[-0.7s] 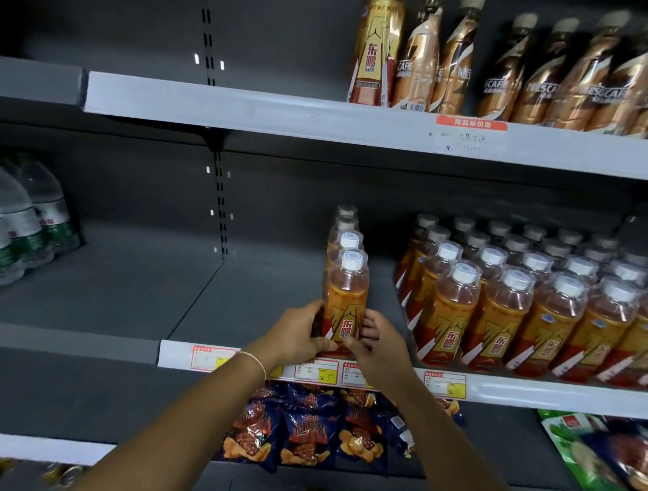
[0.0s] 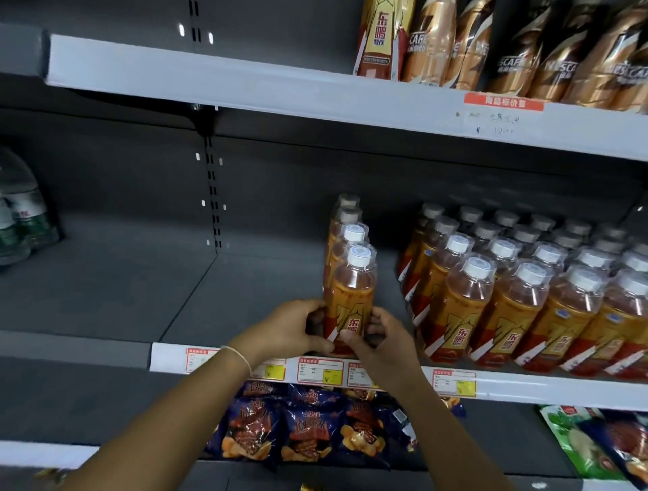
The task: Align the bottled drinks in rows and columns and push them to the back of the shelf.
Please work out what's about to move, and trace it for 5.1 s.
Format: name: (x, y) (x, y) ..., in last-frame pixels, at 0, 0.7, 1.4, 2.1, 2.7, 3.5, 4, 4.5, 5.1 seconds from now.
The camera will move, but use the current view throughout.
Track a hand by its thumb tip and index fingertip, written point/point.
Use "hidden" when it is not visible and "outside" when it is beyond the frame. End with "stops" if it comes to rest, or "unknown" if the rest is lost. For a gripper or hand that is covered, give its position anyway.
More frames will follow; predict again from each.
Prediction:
amber energy drink bottle with white cap: (350, 301) (349, 302) (349, 300) (371, 301) (391, 301) (405, 303) (405, 304) (409, 303) (417, 306)
amber energy drink bottle with white cap: (346, 243) (347, 241) (350, 242) (371, 245) (391, 246) (408, 247) stops
amber energy drink bottle with white cap: (345, 222) (347, 220) (349, 221) (368, 223) (386, 223) (401, 224) stops
amber energy drink bottle with white cap: (346, 205) (346, 205) (349, 205) (366, 206) (382, 207) (397, 208) stops
left hand: (331, 345)/(337, 312) (318, 234)/(345, 245) (330, 242)/(352, 253) (344, 241)/(373, 251) (358, 244)/(390, 251) (374, 245)/(406, 254) (365, 250)/(372, 257) (380, 273)/(398, 276) (436, 321)/(397, 274)
right hand: (341, 331)/(355, 311) (333, 338)/(353, 332) (328, 336)/(351, 336) (354, 336)/(372, 337) (376, 338)/(392, 336) (387, 339)/(404, 347) (388, 338)/(406, 344) (393, 339)/(411, 351) (436, 346)/(451, 363)

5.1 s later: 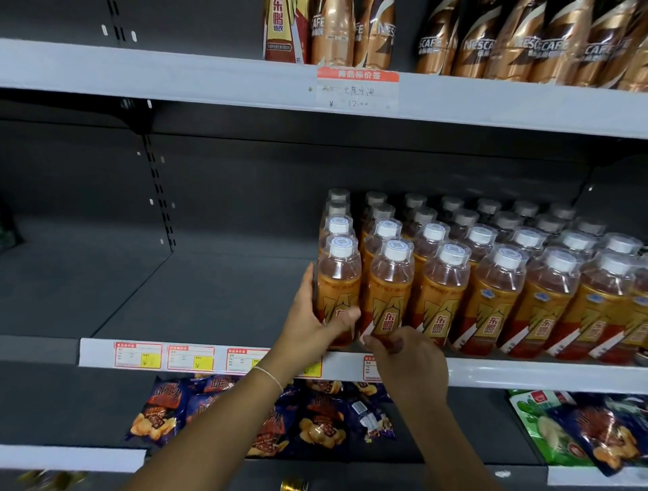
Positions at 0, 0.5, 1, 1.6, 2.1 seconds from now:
left hand: (356, 306)/(324, 261) (359, 322)/(324, 266) (358, 324)/(329, 271) (329, 352)/(308, 305) (346, 322)/(321, 312)
right hand: (366, 332)/(383, 349) (365, 334)/(389, 350) (366, 333)/(394, 345) (378, 352)/(393, 331) (369, 346)/(375, 312)

